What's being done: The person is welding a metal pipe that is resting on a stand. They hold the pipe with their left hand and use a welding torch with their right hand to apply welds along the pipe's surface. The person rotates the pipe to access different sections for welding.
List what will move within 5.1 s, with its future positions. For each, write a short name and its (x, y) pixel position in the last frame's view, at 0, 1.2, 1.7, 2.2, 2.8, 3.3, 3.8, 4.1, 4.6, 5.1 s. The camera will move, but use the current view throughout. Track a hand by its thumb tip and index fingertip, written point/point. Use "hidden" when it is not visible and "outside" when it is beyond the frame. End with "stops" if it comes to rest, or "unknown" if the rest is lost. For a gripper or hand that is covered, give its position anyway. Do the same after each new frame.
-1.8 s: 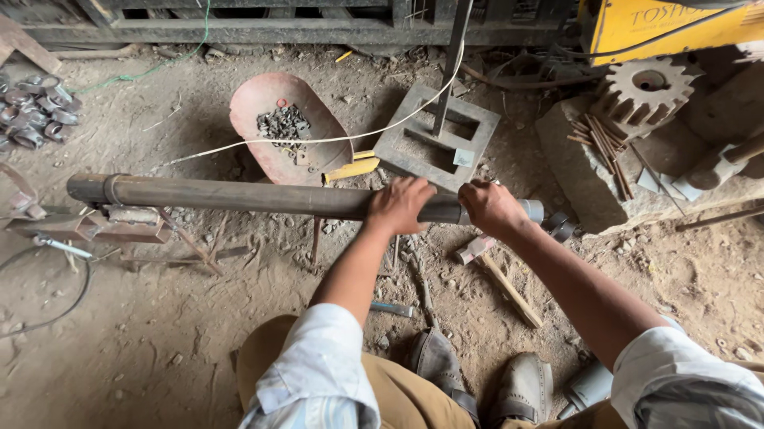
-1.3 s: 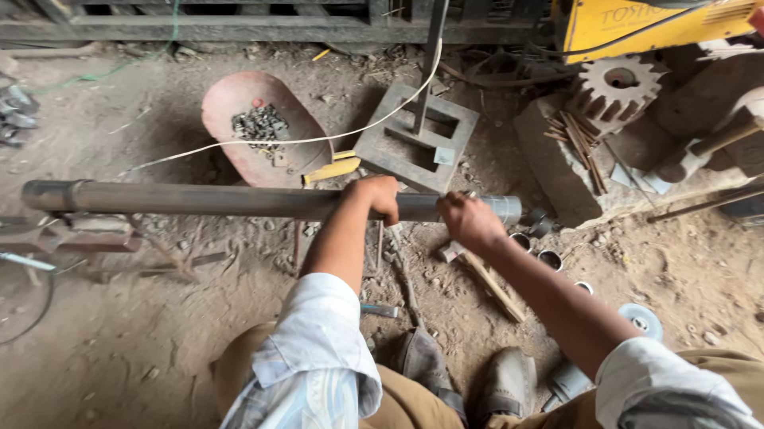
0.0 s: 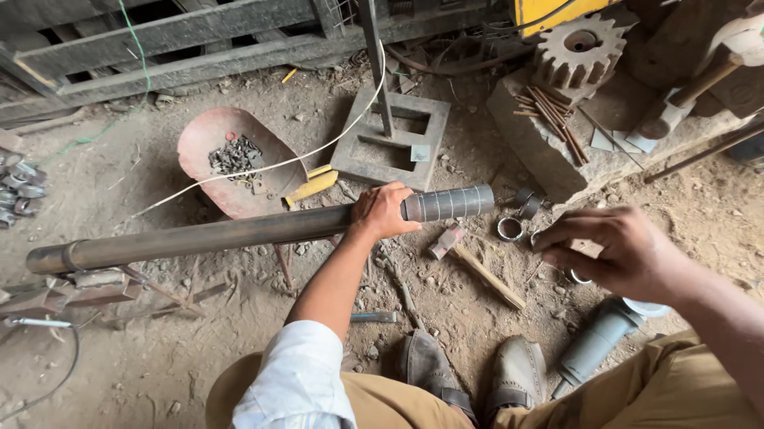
left hand: (416, 230)/(409, 197) (406, 227)/(404, 198) (403, 227)/(405, 193) (411, 229)/(409, 189) (413, 225)/(411, 187) (407, 221)/(402, 199) (413, 223)/(407, 181) (409, 225)/(406, 186) (410, 224)/(408, 184) (419, 226)/(413, 192)
right hand: (541, 258)/(531, 246) (597, 218)/(594, 209) (586, 216)/(584, 207) (578, 218)/(573, 205) (585, 214)/(581, 204) (581, 217)/(578, 209) (578, 224)/(575, 215) (575, 228)/(571, 219) (565, 234)/(560, 224) (548, 219)/(537, 224)

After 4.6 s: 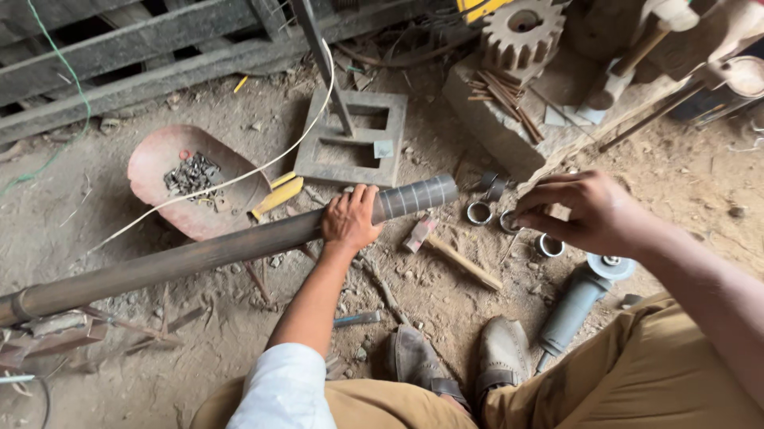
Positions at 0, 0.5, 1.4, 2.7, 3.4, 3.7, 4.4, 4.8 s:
long metal pipe with chalk marks: (222, 250) (212, 251) (226, 247) (233, 243) (238, 241) stops
left hand: (379, 227)/(372, 187) (387, 229)/(378, 195) (385, 224)/(369, 193) (374, 222)/(367, 189) (369, 225)/(362, 201) (373, 225)/(366, 188) stops
right hand: (522, 224)/(517, 214) (507, 210)/(497, 215) (509, 193)/(506, 199) (509, 204)/(511, 203) (502, 220)/(500, 213) stops

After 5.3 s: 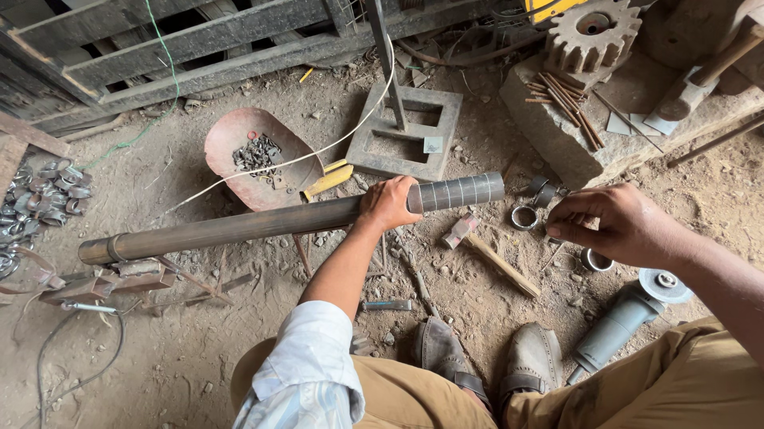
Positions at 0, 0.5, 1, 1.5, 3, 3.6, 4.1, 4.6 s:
right hand: (549, 233)/(547, 225) (547, 236)/(543, 227) (547, 235)/(543, 227) (553, 235)/(551, 225) (544, 250)/(537, 238) stops

